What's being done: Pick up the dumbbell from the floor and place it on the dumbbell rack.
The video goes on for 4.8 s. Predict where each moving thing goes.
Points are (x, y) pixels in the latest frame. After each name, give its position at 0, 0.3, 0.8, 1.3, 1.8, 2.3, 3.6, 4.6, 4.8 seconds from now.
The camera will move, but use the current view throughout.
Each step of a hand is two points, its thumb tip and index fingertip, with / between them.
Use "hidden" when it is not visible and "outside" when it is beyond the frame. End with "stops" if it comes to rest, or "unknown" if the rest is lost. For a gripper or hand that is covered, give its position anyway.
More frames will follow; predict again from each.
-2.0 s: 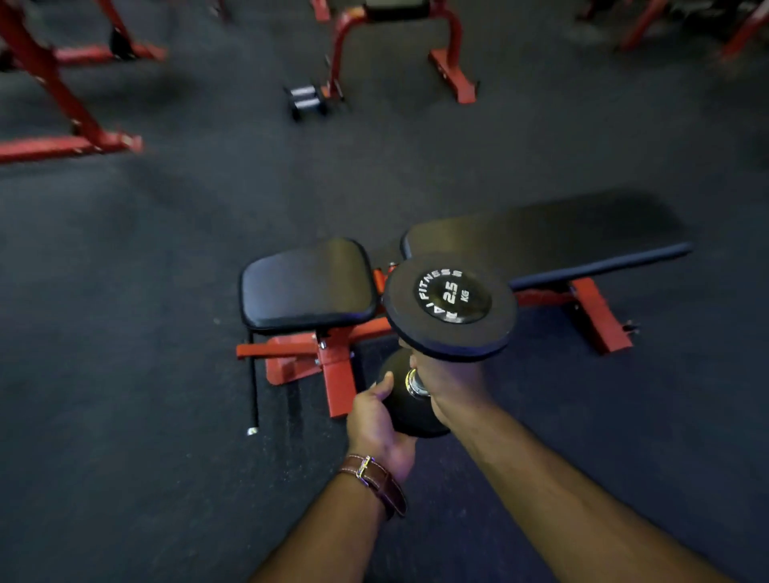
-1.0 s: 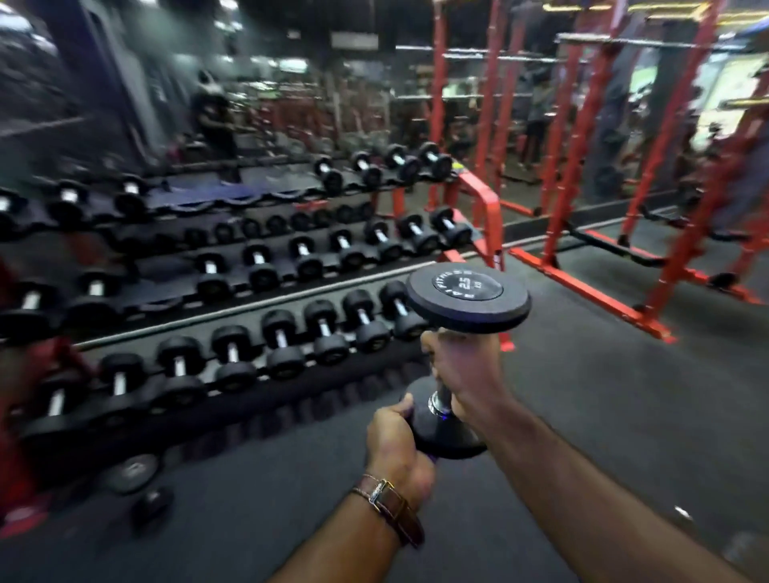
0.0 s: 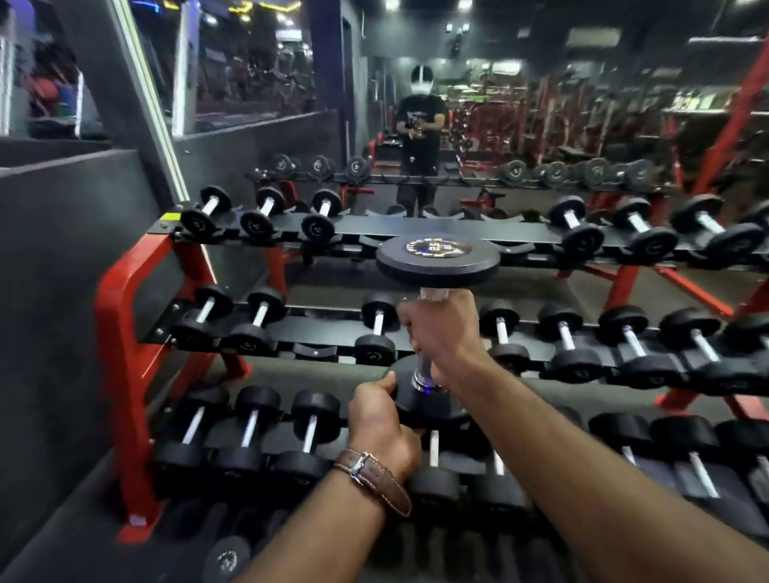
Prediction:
black 2.5 kg dumbbell: (434, 322) (386, 263) (376, 209) (383, 204) (382, 217) (377, 190) hidden hidden hidden
left hand: (397, 371)/(408, 365) (363, 301)/(371, 296) (365, 233)/(367, 231) (373, 215)/(374, 215) (374, 224)/(376, 228) (365, 184)/(372, 191) unknown
right hand: (400, 313)/(410, 316) (365, 258)/(371, 260) (366, 207)/(367, 204) (374, 207)/(376, 206) (374, 220)/(375, 219) (389, 190)/(395, 192) unknown

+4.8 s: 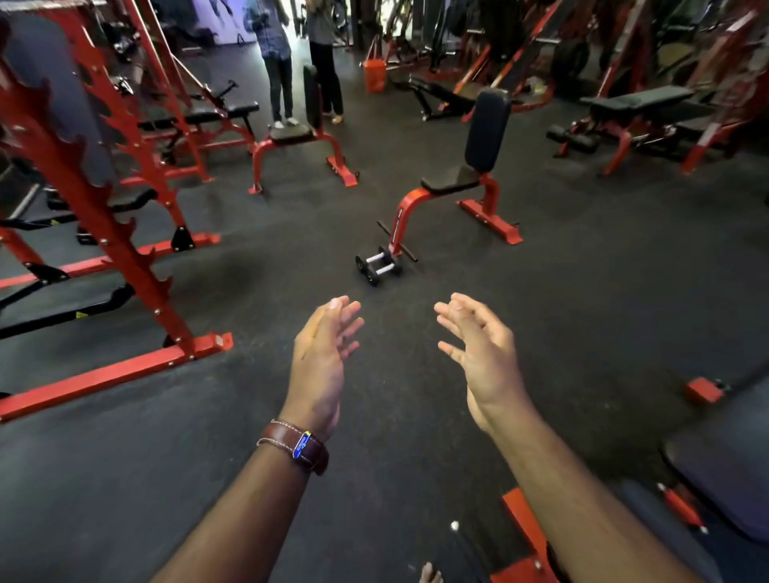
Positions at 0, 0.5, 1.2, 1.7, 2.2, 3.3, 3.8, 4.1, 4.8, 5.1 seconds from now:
black 5 kg dumbbell: (384, 269) (384, 269) (384, 269) (384, 269) (382, 272) (348, 146) (330, 113) (303, 113) (205, 172) (73, 230)
left hand: (336, 294)/(354, 288) (348, 197)/(356, 200) (366, 189)/(372, 198) (369, 234)/(376, 241) (379, 275)/(387, 280) (344, 159)/(352, 162) (327, 123)/(331, 121) (303, 129)/(303, 130) (217, 206)/(211, 188) (111, 282)/(96, 257)
right hand: (448, 296)/(445, 286) (394, 184)/(394, 184) (383, 184)/(386, 184) (380, 228)/(379, 228) (382, 273)/(382, 273) (341, 148)/(343, 145) (321, 114)/(323, 110) (298, 111)/(306, 107) (206, 173)/(208, 168) (80, 222)/(76, 226)

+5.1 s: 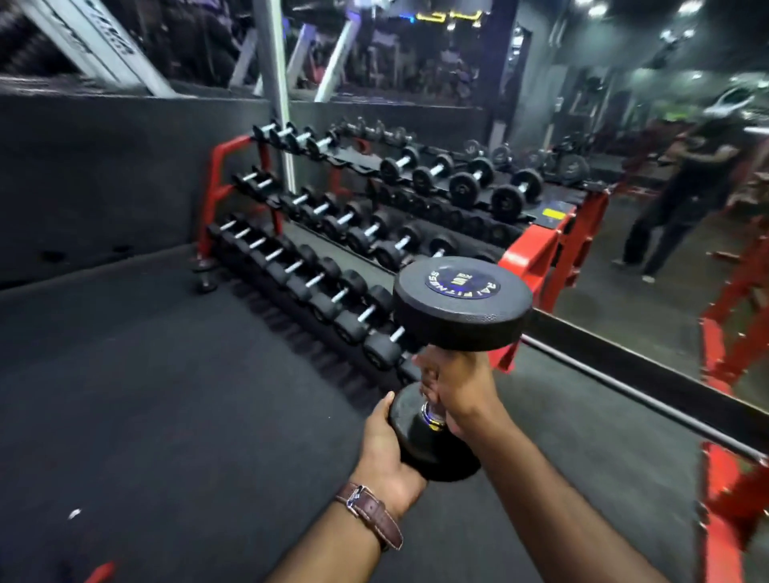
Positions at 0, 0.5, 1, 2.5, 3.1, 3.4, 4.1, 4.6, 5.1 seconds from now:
black 5 kg dumbbell: (448, 369) (345, 226) (310, 166) (326, 136) (340, 143) (339, 141) (324, 127) hidden hidden
left hand: (403, 393)/(443, 398) (321, 244)/(340, 247) (295, 184)/(308, 184) (321, 146)/(321, 145) (334, 151)/(339, 155) (334, 146)/(337, 148) (325, 131)/(331, 141) (329, 134)/(332, 143) (281, 163)/(276, 173)
right hand: (415, 353)/(418, 353) (326, 219)/(336, 217) (297, 164)/(305, 160) (327, 142)/(327, 138) (342, 151)/(342, 146) (341, 150)/(341, 148) (333, 136)/(335, 135) (323, 137)/(326, 137) (253, 167)/(254, 166)

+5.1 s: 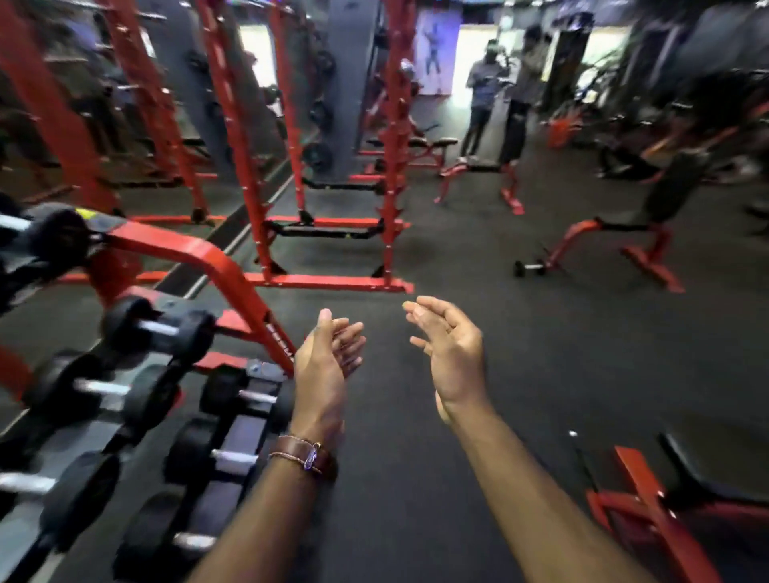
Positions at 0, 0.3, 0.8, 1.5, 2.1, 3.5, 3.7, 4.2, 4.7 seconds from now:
black 5 kg dumbbell: (532, 268) (532, 268) (532, 268) (532, 268) (532, 268) (538, 243) (546, 218) (569, 155) (573, 125)
left hand: (337, 309)/(363, 319) (453, 249)/(469, 260) (527, 177)/(535, 188) (561, 159)/(566, 165) (552, 184)/(554, 190) (529, 236)/(534, 245) (537, 219)/(538, 226) (557, 163)/(565, 162) (566, 135)/(567, 136)
right hand: (423, 308)/(423, 300) (528, 264)/(527, 261) (582, 187)/(584, 188) (590, 162)/(591, 160) (563, 191)/(563, 192) (535, 242)/(536, 242) (540, 219)/(542, 216) (561, 154)/(570, 151) (567, 121)/(579, 118)

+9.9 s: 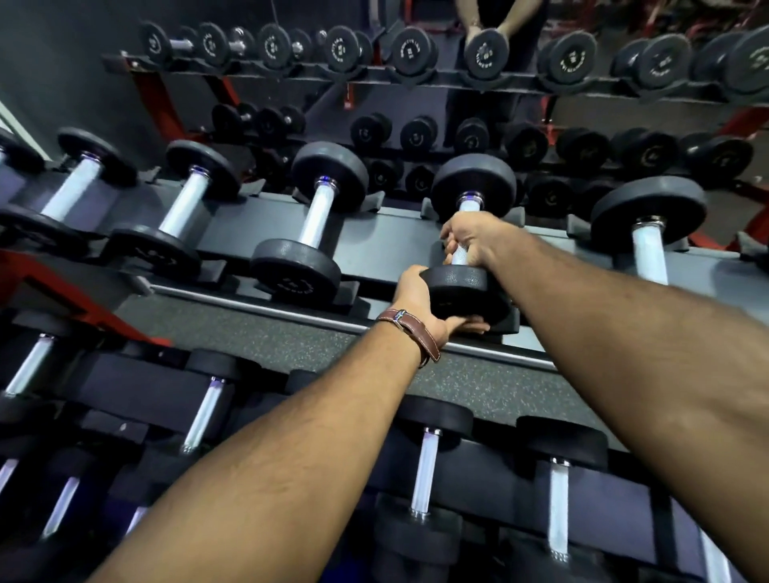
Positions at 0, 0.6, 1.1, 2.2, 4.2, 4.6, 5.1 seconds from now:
black 5 kg dumbbell: (466, 234) (459, 256) stops
left hand: (438, 270)/(463, 278) (303, 293)/(350, 320) outside unknown
right hand: (448, 239)/(452, 231) (414, 318)/(420, 311) outside unknown

